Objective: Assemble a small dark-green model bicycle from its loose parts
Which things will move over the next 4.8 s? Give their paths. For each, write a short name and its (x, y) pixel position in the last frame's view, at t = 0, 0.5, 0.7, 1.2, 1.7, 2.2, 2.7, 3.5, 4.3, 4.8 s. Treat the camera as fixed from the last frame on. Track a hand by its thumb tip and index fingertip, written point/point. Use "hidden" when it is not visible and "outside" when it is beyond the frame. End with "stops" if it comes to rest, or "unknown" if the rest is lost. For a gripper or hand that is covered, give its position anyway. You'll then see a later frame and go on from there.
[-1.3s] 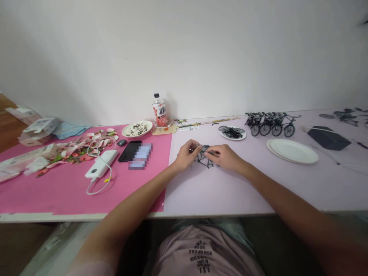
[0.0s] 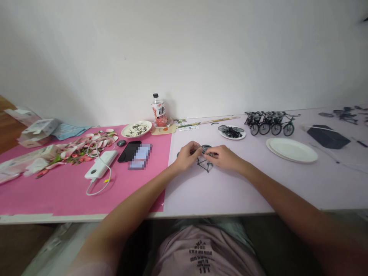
dark-green model bicycle frame: (204, 161) (204, 162) (204, 163) (205, 164) (205, 166) (205, 167) (206, 167) (206, 168) (207, 165) (207, 161)
small green-handled screwdriver: (212, 155) (212, 155) (212, 156) (212, 157) (212, 157) (212, 157) (212, 157) (212, 158) (211, 156) (215, 148)
left hand: (203, 149)/(200, 150) (204, 149)/(201, 151) (204, 150)/(201, 152) (204, 152)/(202, 153) (204, 153)/(203, 155) (204, 154)/(203, 155) (204, 155)/(204, 157) (204, 155)/(204, 157) (204, 153)/(202, 154) (204, 151)/(202, 152)
right hand: (205, 157)/(210, 161) (205, 158)/(214, 161) (205, 158)/(215, 160) (204, 159)/(215, 162) (204, 160)/(216, 162) (204, 161)/(216, 161) (204, 161)/(217, 162) (205, 162)/(217, 163) (204, 158)/(213, 162) (206, 149)/(206, 153)

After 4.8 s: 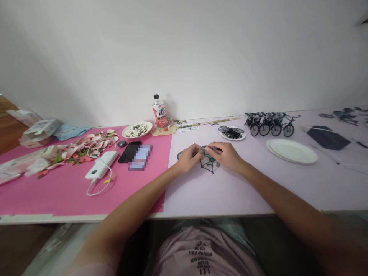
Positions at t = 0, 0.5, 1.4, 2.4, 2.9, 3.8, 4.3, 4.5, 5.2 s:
dark-green model bicycle frame: (207, 162) (208, 163) (209, 164) (209, 165) (210, 166) (211, 167) stops
left hand: (205, 151)/(202, 153) (206, 152)/(202, 154) (206, 152)/(203, 155) (207, 153)/(203, 157) (208, 154)/(204, 157) (207, 156)/(205, 159) stops

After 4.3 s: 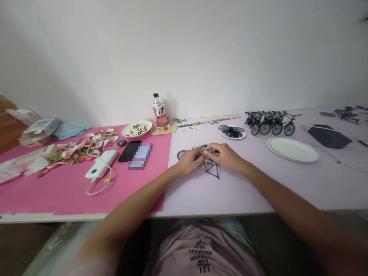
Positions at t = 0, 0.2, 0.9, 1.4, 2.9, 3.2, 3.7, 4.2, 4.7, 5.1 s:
dark-green model bicycle frame: (212, 167) (212, 167) (212, 167) (212, 168) (214, 162) (212, 164) (205, 150) (205, 148) (200, 144) (200, 145)
left hand: (207, 156)/(205, 158) (206, 156)/(205, 159) (206, 156)/(204, 160) (206, 157)/(204, 161) (210, 158)/(204, 162) (209, 152)/(204, 162) (199, 142)/(197, 152) (202, 145)/(199, 151) (195, 141)/(199, 149) (195, 141)/(199, 148)
right hand: (205, 154)/(205, 156) (205, 154)/(205, 156) (205, 154)/(205, 156) (205, 155)/(205, 156) (209, 143)/(217, 151) (208, 144)/(216, 152) (210, 141)/(220, 150) (214, 138)/(219, 146) (224, 132)/(225, 132) (218, 136)/(221, 134)

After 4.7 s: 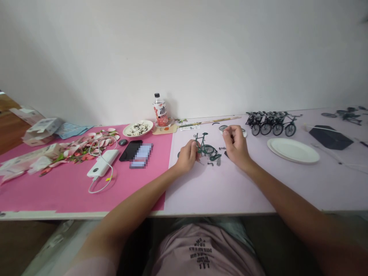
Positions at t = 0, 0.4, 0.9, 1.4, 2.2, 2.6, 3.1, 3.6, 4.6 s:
dark-green model bicycle frame: (201, 144) (201, 145) (204, 146) (198, 139) (193, 138) (197, 139) (201, 143) (201, 150) (200, 152)
small green-handled screwdriver: hidden hidden hidden (226, 136) (222, 144) (212, 143) (214, 146) (213, 147) (212, 152)
left hand: (196, 141)/(200, 149) (196, 141)/(200, 147) (197, 142)/(202, 145) (190, 137)/(193, 137) (193, 141)/(192, 139) (195, 145)/(196, 142) (197, 149)/(199, 145) (197, 150)/(201, 150) (203, 152)/(197, 158)
right hand: (225, 132)/(226, 132) (219, 136)/(222, 134) (224, 133)/(221, 133) (222, 137)/(220, 136) (222, 146)/(223, 147) (208, 144)/(206, 146) (205, 148)/(205, 152) (205, 148)/(207, 154) (203, 154)/(201, 157)

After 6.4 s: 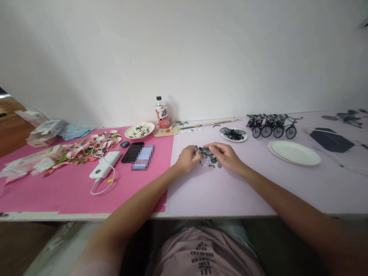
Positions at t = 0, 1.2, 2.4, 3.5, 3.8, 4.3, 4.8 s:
small green-handled screwdriver: hidden (213, 155) (217, 146) (215, 148) (214, 148) (213, 147) (215, 145)
left hand: (199, 151)/(195, 157) (201, 149)/(196, 158) (199, 150)/(198, 149) (200, 142)/(199, 146) (200, 141)/(198, 143) (200, 142)/(197, 146) (195, 146)/(194, 142)
right hand: (208, 148)/(203, 149) (202, 158)/(202, 157) (209, 145)/(210, 148) (207, 148)/(208, 152) (206, 148)/(207, 152) (206, 148)/(207, 152) (209, 145)/(210, 149)

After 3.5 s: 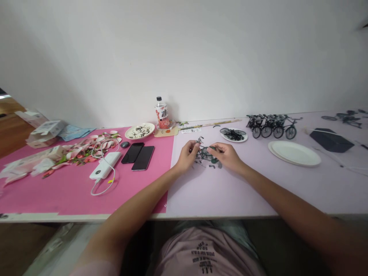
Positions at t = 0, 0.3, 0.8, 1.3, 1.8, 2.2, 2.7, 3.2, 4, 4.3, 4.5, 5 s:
left hand: (200, 143)/(199, 146) (200, 142)/(198, 143) (200, 142)/(197, 146) (196, 146)/(195, 142) (193, 143)/(199, 145) (197, 152)/(201, 144) (201, 148)/(203, 145) (210, 159)/(205, 143) (203, 153)/(207, 148) (203, 153)/(207, 148) (203, 153)/(207, 148) (203, 151)/(205, 142)
right hand: (207, 149)/(208, 152) (206, 149)/(208, 153) (206, 149)/(208, 152) (210, 146)/(211, 149) stops

